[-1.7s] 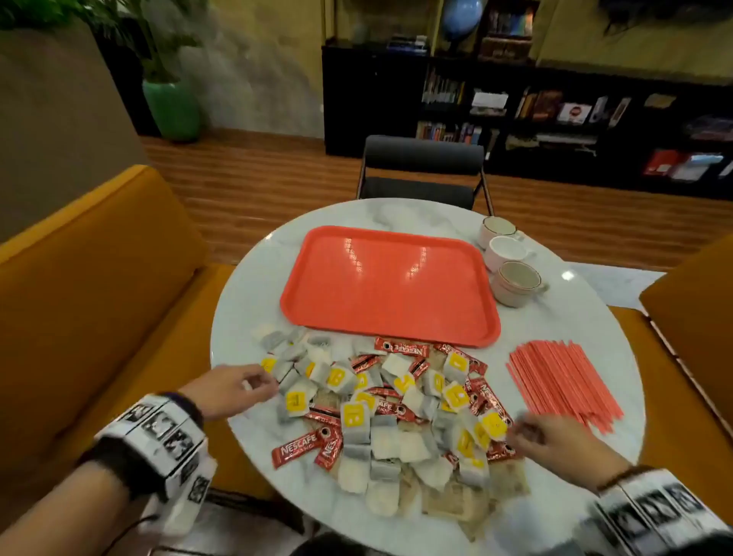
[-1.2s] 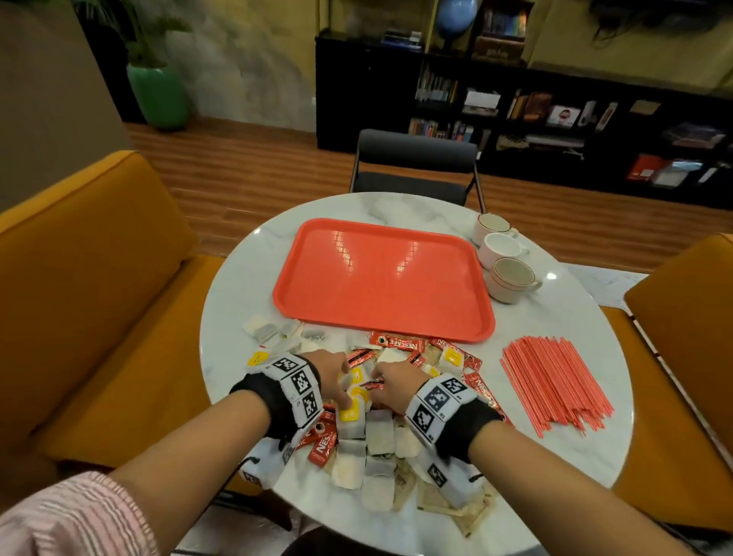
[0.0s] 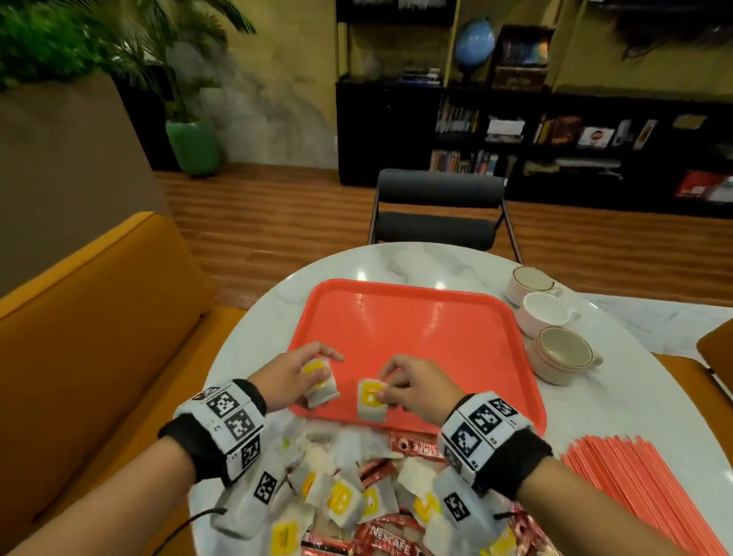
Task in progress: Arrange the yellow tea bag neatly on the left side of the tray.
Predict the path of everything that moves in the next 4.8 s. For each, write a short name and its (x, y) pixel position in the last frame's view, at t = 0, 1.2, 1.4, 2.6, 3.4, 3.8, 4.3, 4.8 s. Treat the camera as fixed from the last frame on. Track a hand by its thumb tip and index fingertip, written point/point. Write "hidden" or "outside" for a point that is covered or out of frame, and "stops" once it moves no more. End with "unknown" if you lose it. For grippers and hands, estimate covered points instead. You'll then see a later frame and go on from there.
yellow-tagged tea bag: (320, 382) (308, 285) (312, 288) (333, 279) stops
yellow-tagged tea bag: (371, 399) (334, 286) (333, 288) stops
left hand: (330, 368)/(344, 365) (309, 281)/(304, 277) (310, 280)/(310, 279) (329, 292)/(322, 281) (317, 293)/(314, 287) (311, 293)/(305, 288) (299, 330)/(296, 326) (305, 487)/(300, 432)
right hand: (375, 393)/(376, 384) (343, 274)/(340, 277) (338, 270)/(342, 273) (337, 281)/(339, 282) (331, 299)/(339, 287) (335, 295)/(338, 287) (345, 327)/(346, 318) (307, 501)/(306, 464)

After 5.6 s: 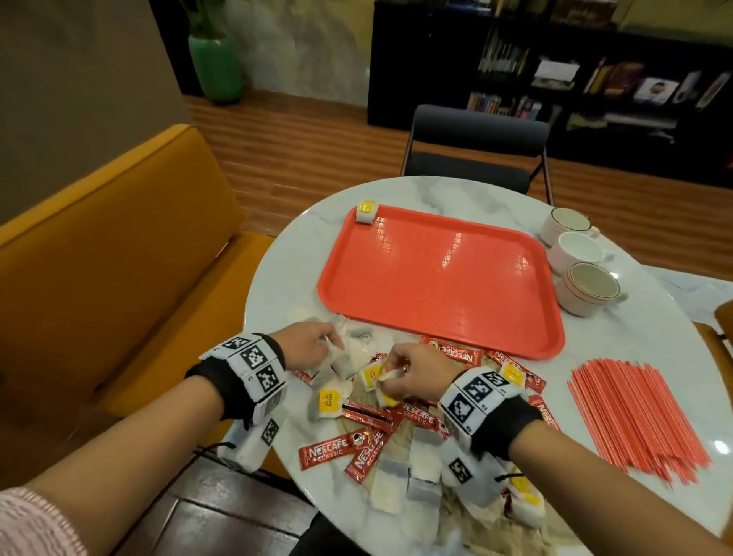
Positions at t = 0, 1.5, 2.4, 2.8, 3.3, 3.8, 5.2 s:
yellow-tagged tea bag: (374, 375) (386, 271) (367, 235) (361, 232) (362, 227) (360, 227) (363, 202)
yellow-tagged tea bag: hidden (369, 294) (351, 249) (346, 244) (331, 245) (325, 229) (348, 221)
yellow-tagged tea bag: hidden hidden (343, 237) (334, 231) (328, 229) (323, 215) (337, 207)
left hand: (319, 343)/(340, 346) (378, 271)/(376, 286) (361, 234)/(363, 237) (353, 231)/(353, 230) (338, 236)/(344, 225) (332, 217)/(342, 215) (353, 207)/(348, 199)
right hand: (380, 386)/(386, 372) (368, 296)/(373, 276) (357, 238)/(360, 219) (363, 230)/(368, 227) (369, 223)/(365, 214) (365, 221)/(360, 221) (349, 213)/(350, 209)

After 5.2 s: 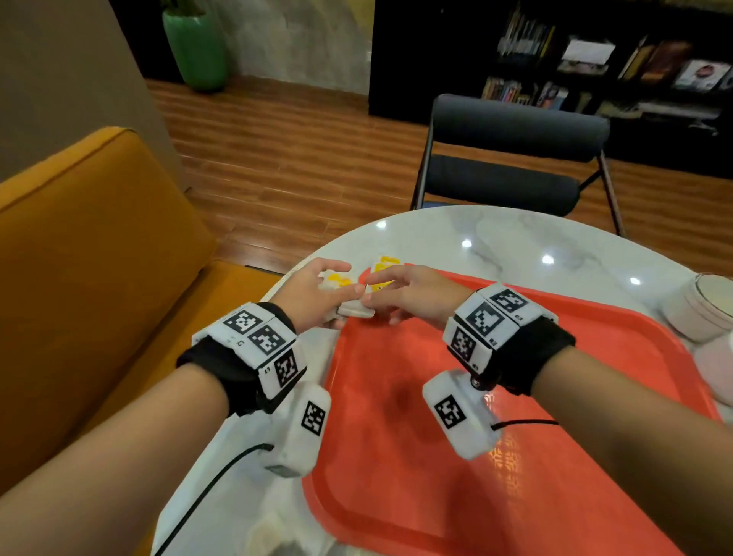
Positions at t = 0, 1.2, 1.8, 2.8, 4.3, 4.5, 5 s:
yellow-tagged tea bag: (355, 307) (370, 301) (369, 307) (379, 301) (381, 285) stops
yellow-tagged tea bag: (336, 281) (339, 302) (328, 305) (317, 290) (365, 317) (379, 313) (376, 308)
yellow-tagged tea bag: hidden (334, 330) (325, 331) (313, 321) (336, 324) (341, 322) (345, 324)
left hand: (364, 284)/(354, 266) (368, 300)/(366, 302) (354, 302)/(355, 304) (337, 304)/(336, 286) (354, 339)/(366, 298) (326, 333)/(350, 300) (362, 314)/(360, 310)
right hand: (357, 297)/(357, 285) (371, 306)/(384, 295) (369, 303)/(375, 299) (379, 280)/(387, 286) (369, 304)/(370, 306) (378, 300)/(384, 308) (369, 287)/(382, 289)

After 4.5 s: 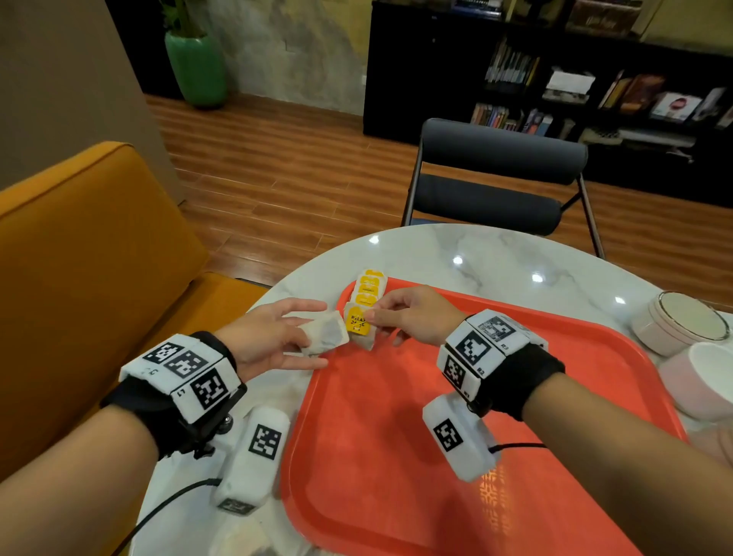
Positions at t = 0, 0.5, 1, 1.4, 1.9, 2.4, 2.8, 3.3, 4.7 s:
yellow-tagged tea bag: (324, 332) (328, 335) (304, 322) (314, 338) hidden hidden hidden (335, 319) (349, 334)
left hand: (309, 343)/(333, 312) (344, 325)/(342, 322) (309, 302)/(304, 294) (336, 312)/(340, 320) (348, 325)/(343, 324) (361, 328)/(345, 318) (352, 323)/(352, 287) (340, 308)/(347, 275) (358, 326)/(362, 293)
right hand: (360, 312)/(365, 320) (351, 300)/(363, 302) (348, 329)/(347, 311) (350, 315)/(355, 312) (367, 307)/(370, 307) (365, 300)/(368, 302) (364, 296)/(366, 294) (345, 292)/(338, 297) (353, 326)/(365, 305)

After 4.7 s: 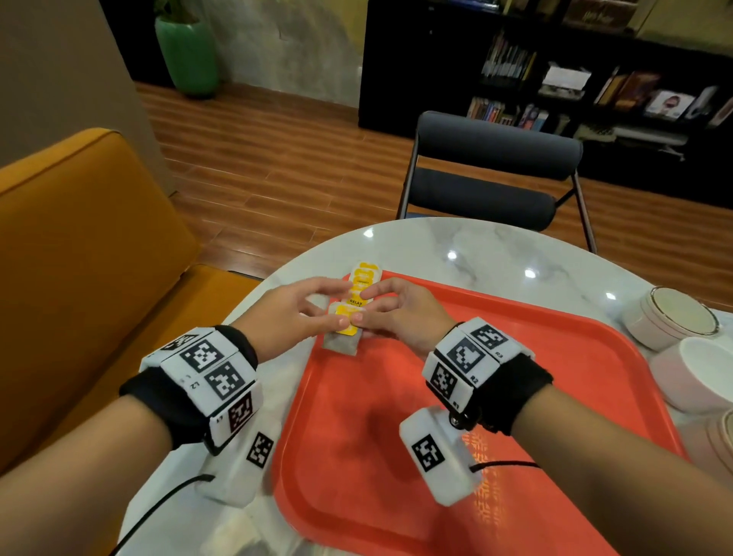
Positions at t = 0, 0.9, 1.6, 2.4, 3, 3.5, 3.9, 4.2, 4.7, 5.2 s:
left hand: (352, 319)/(357, 286) (345, 318)/(341, 312) (357, 327)/(343, 316) (336, 327)/(321, 320) outside/(343, 514) outside outside outside outside outside
right hand: (348, 320)/(360, 298) (364, 307)/(364, 309) (368, 302)/(362, 306) (387, 314)/(382, 334) outside/(420, 524) outside outside outside outside outside

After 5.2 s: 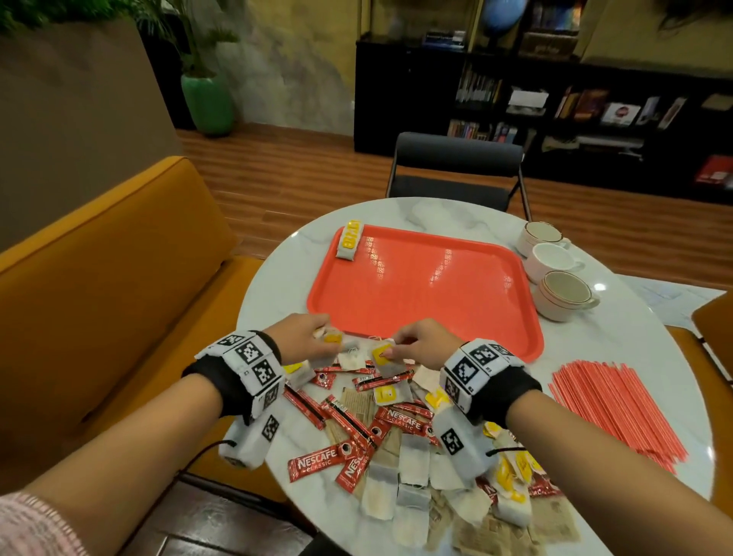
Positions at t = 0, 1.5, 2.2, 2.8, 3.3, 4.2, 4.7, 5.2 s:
yellow-tagged tea bag: (387, 358) (341, 262) (346, 257) (343, 250) hidden hidden hidden hidden
yellow-tagged tea bag: (331, 339) (326, 252) (335, 253) (321, 241) (333, 242) (339, 249) (339, 244) (335, 242)
left hand: (343, 344)/(325, 341) (340, 258)/(326, 262) (349, 256)/(332, 250) (334, 247)/(330, 245) (349, 252)/(342, 240) (339, 248)/(335, 244) (339, 241)/(335, 243) (334, 242)/(320, 240)
right hand: (383, 350)/(389, 358) (340, 253)/(341, 248) (349, 248)/(350, 246) (341, 242)/(340, 233) (334, 240)/(336, 241) (344, 241)/(346, 242) stops

